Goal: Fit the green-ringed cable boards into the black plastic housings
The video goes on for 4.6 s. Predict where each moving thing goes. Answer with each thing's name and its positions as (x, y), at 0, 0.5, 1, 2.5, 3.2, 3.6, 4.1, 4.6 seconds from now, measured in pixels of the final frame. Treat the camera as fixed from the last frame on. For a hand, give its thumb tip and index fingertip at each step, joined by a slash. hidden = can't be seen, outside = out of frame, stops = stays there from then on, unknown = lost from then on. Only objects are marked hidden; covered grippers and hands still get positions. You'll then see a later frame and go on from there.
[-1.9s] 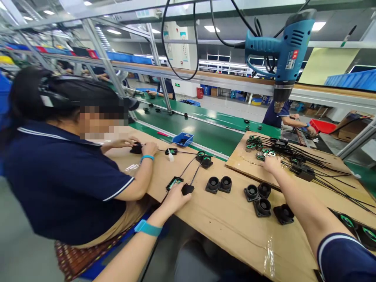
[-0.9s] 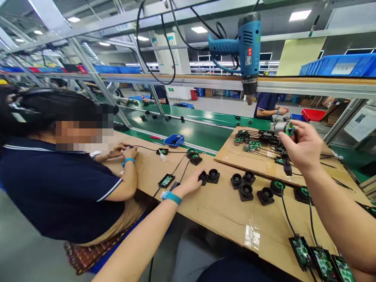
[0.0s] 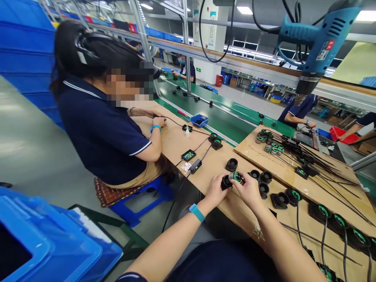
green-ringed cable board: (237, 178) (230, 182) (230, 183) (226, 175) (222, 162) (217, 174) (219, 156) (222, 151)
black plastic housing: (226, 182) (226, 184) (226, 185) (224, 177) (220, 164) (214, 177) (218, 157) (222, 153)
left hand: (229, 187)/(228, 176) (226, 186)/(226, 178) (224, 186)/(227, 178) (211, 186)/(211, 174) (228, 194)/(228, 183) (225, 229)/(225, 224) (200, 186)/(194, 174) (193, 169)/(195, 158)
right hand: (233, 180)/(235, 173) (227, 184)/(231, 180) (225, 184)/(232, 184) (222, 181)/(225, 175) (219, 165)/(220, 162) (214, 177)/(215, 174) (218, 157)/(218, 156) (262, 149)/(260, 145)

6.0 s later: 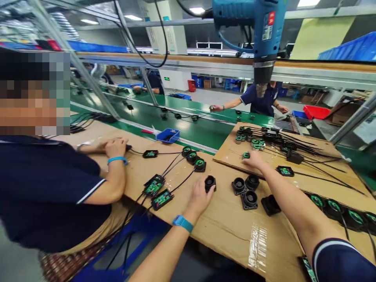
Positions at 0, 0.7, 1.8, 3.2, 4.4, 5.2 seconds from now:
green-ringed cable board: (247, 156) outside (221, 197) (213, 197) (183, 164) (211, 168)
black plastic housing: (210, 184) (212, 185) (218, 202) (213, 201) (183, 167) (211, 170)
black plastic housing: (239, 186) (239, 186) (239, 186) (239, 186) (239, 186) (236, 178)
left hand: (213, 186)/(209, 176) (218, 189)/(210, 176) (216, 204)/(218, 193) (183, 197)/(196, 191) unknown
right hand: (244, 160)/(248, 157) (354, 125)/outside (217, 203)/(221, 194) (210, 205)/(214, 199) (182, 181)/(194, 174) (226, 180)/(228, 177)

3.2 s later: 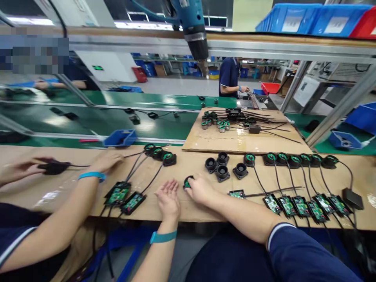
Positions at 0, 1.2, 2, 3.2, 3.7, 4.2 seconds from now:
green-ringed cable board: (189, 183) (139, 159) (182, 158) stops
black plastic housing: (188, 186) (138, 162) (183, 161) stops
green-ringed cable board: hidden hidden hidden (225, 128) (238, 112) (209, 156)
black plastic housing: (211, 165) (211, 165) (207, 159) (199, 174) (198, 174) (195, 176)
right hand: (185, 189)/(189, 183) (135, 173)/(151, 164) (197, 164)/(200, 161) (224, 130)/(227, 129) (235, 115)/(238, 107) (207, 161)/(208, 149)

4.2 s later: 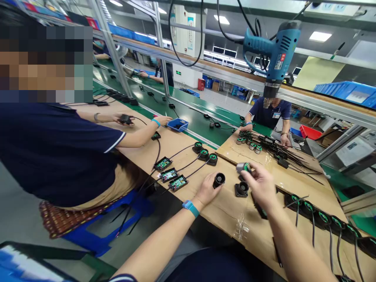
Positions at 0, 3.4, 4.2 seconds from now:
green-ringed cable board: (246, 168) (224, 183) (227, 164)
black plastic housing: (219, 180) (219, 187) (227, 167)
right hand: (244, 172)/(246, 163) (249, 228)/(247, 212) (237, 233)/(234, 217)

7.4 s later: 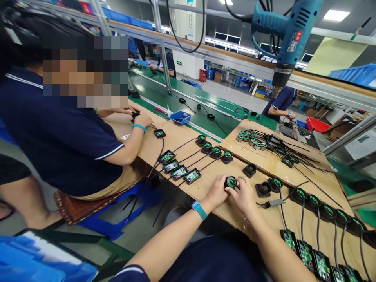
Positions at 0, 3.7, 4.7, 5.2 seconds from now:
green-ringed cable board: hidden hidden (257, 147) (318, 137)
black plastic housing: (263, 189) (263, 189) (237, 186) (238, 185)
left hand: (226, 189)/(232, 178) (259, 185)/(260, 173) (240, 190)/(240, 177) (241, 191)/(241, 177)
right hand: (229, 187)/(233, 180) outside (255, 150)/(258, 144) (307, 140)/(322, 126)

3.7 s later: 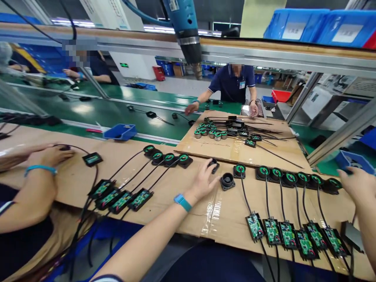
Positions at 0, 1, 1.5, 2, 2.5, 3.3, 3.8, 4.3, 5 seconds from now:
green-ringed cable board: hidden (218, 136) (236, 112) (201, 186) (196, 189) (196, 190) (193, 192) (195, 191) (184, 186)
black plastic housing: (227, 181) (199, 188) (201, 186) (196, 189) (197, 191) (195, 192) (193, 196) (196, 194) (184, 189)
left hand: (219, 178)/(217, 166) (201, 192)/(198, 177) (203, 192)/(199, 178) (196, 194)/(194, 182) (194, 196)/(195, 184) (170, 192)/(177, 180) (178, 194)/(184, 180) (199, 197)/(196, 183) (187, 193)/(186, 187)
right hand: (337, 168)/(340, 169) (217, 140)/(219, 133) (225, 120)/(238, 97) (194, 191)/(199, 179) (191, 195)/(196, 184) (191, 197)/(193, 190) (195, 202)/(196, 193) (209, 201)/(211, 202) (226, 198)/(220, 191)

